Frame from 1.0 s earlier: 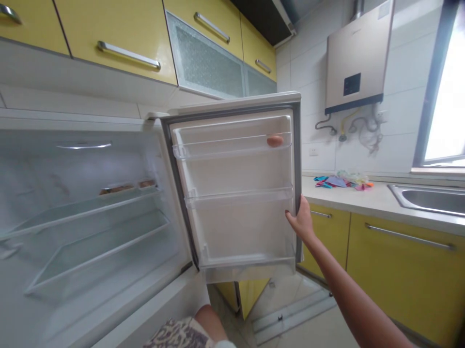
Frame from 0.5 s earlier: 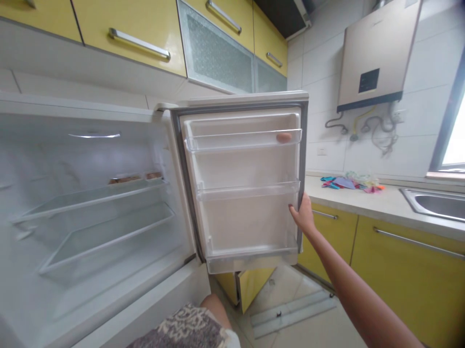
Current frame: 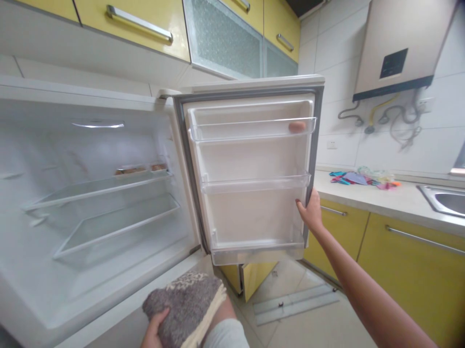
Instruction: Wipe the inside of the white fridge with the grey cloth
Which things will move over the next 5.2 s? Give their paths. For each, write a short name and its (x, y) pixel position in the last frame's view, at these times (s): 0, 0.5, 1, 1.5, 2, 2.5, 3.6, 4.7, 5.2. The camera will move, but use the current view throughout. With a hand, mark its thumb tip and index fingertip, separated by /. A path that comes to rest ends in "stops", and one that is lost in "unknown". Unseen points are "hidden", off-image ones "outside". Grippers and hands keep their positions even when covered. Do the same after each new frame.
grey patterned cloth: (186, 307) (228, 249) (234, 252) (279, 251) (297, 251) (245, 254) (274, 255) (234, 255) (282, 254)
left hand: (171, 296)/(173, 291) (235, 270)/(236, 243) (234, 260)/(231, 249) (281, 259)/(273, 248) (301, 257)/(295, 247) (242, 262)/(239, 250) (274, 258)/(270, 249) (225, 263)/(232, 246) (277, 254)/(277, 243)

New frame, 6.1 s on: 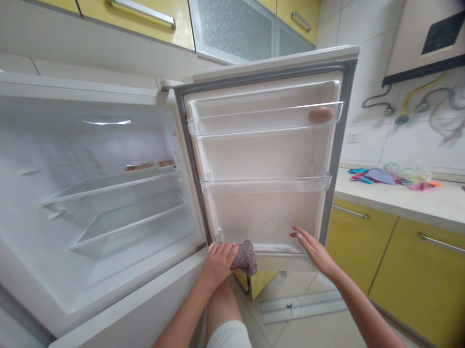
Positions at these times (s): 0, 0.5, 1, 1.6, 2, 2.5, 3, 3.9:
grey patterned cloth: (242, 257) (255, 258) (306, 264) (285, 266) (265, 262) (241, 260) (239, 255) (284, 261)
left hand: (238, 265)/(240, 245) (250, 270)/(251, 246) (314, 278)/(299, 250) (269, 269)/(270, 249) (216, 251)/(218, 247) (217, 251)/(220, 251) (217, 253)/(221, 250) (216, 254)/(220, 254)
right hand: (298, 235)/(292, 229) (306, 231)/(296, 225) (311, 233)/(297, 229) (291, 260)/(284, 248) (260, 272)/(256, 253) (236, 259)/(238, 250) (240, 253)/(237, 249) (292, 260)/(284, 261)

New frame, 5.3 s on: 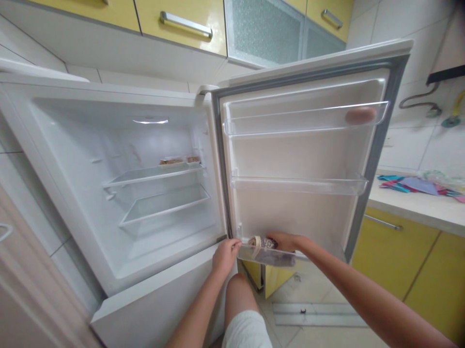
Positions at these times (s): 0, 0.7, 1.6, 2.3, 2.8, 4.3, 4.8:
grey patterned cloth: (269, 251) (297, 251) (263, 247) (303, 228) (312, 201) (250, 210) (286, 214)
right hand: (274, 254)/(267, 247) (300, 253)/(293, 249) (269, 252)/(263, 249) (316, 228)/(306, 222) (327, 205)/(316, 195) (253, 216)/(244, 211) (294, 219)/(285, 221)

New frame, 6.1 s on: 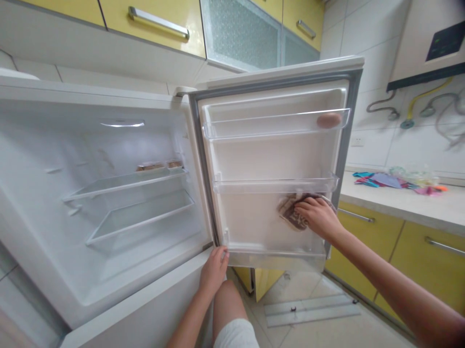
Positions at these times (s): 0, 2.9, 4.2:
grey patterned cloth: (298, 211) hidden (335, 270)
left hand: (226, 254)/(229, 252) (303, 258)/(313, 246) (304, 257)/(305, 250)

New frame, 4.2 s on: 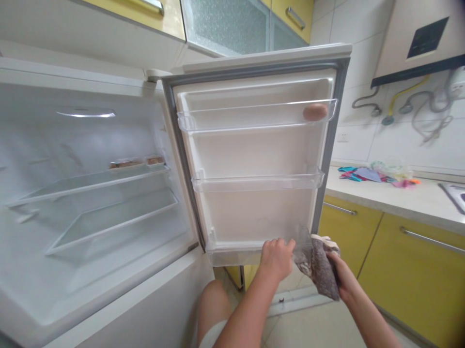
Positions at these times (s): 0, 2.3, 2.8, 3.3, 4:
grey patterned cloth: (320, 265) hidden (264, 276) (269, 267) (274, 273)
left hand: (290, 255)/(292, 247) (252, 261)/(251, 261) (252, 258)/(251, 258) (250, 251)/(250, 252) (251, 251)/(250, 250)

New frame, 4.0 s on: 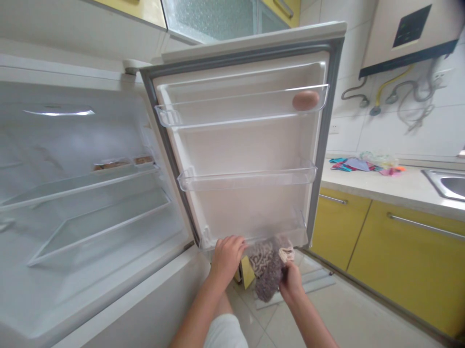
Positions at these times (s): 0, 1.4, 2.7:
grey patterned cloth: (270, 266) (324, 261) (323, 255)
left hand: (245, 246)/(245, 245) (230, 254)/(233, 249) (235, 253)/(237, 247)
right hand: (279, 262)/(278, 257) (305, 228)/(309, 234) (300, 226)/(306, 235)

